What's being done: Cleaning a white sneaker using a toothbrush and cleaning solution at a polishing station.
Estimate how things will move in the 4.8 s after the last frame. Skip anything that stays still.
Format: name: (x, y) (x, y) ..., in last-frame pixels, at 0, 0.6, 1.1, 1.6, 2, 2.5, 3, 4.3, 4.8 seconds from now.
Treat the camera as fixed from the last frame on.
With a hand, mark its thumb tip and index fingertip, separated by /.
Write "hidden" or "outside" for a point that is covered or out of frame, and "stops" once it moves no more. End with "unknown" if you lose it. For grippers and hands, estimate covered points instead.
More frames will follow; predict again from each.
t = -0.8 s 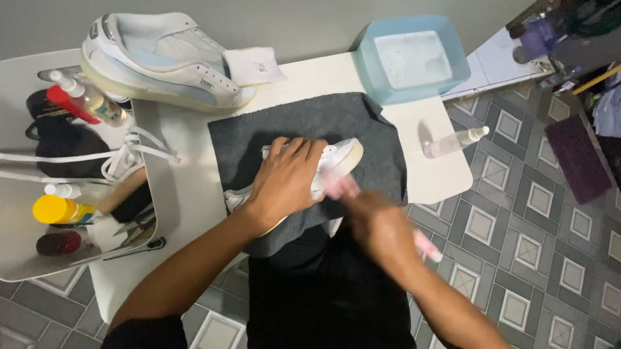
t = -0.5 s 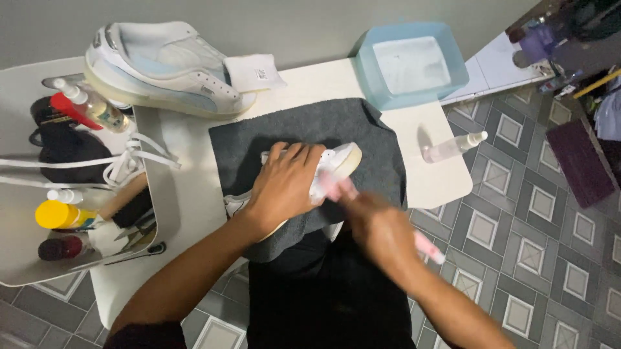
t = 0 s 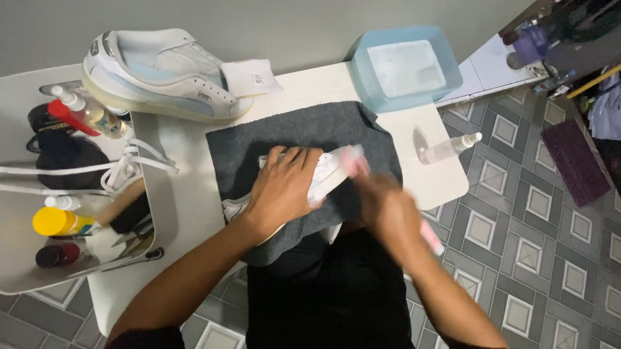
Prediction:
pink long-handled brush: (392, 200) (434, 136) (420, 80) (447, 89) (430, 127) (391, 203) (374, 222) (405, 190) (380, 215)
right hand: (360, 189)/(353, 181) (401, 103)/(398, 94) (386, 68)/(393, 69) (414, 70)/(411, 53) (406, 105)/(402, 86) (370, 194)/(359, 171) (348, 220)/(331, 201) (376, 170)/(370, 157) (345, 210)/(334, 200)

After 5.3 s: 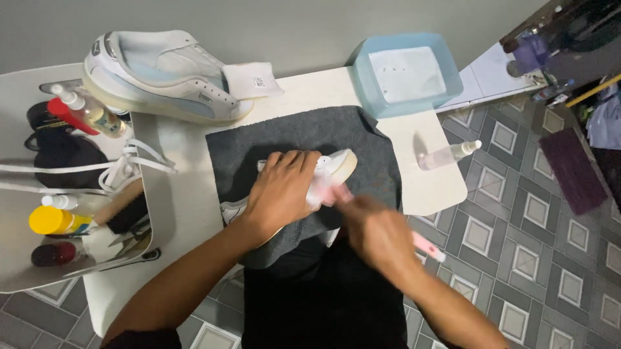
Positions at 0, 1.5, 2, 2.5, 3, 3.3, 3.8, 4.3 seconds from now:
pink long-handled brush: (380, 222) (371, 222) (397, 193) (358, 214) (414, 128) stops
dark gray towel: (305, 178) (305, 178) (305, 178) (305, 178) (305, 178) (305, 178) (305, 178) (304, 199)
right hand: (347, 218)/(336, 210) (339, 216)/(331, 208) (373, 178)/(366, 160) (330, 205)/(327, 204) (408, 124)/(423, 94) (407, 136)/(419, 107) (372, 226)/(418, 217) (348, 234)/(367, 206)

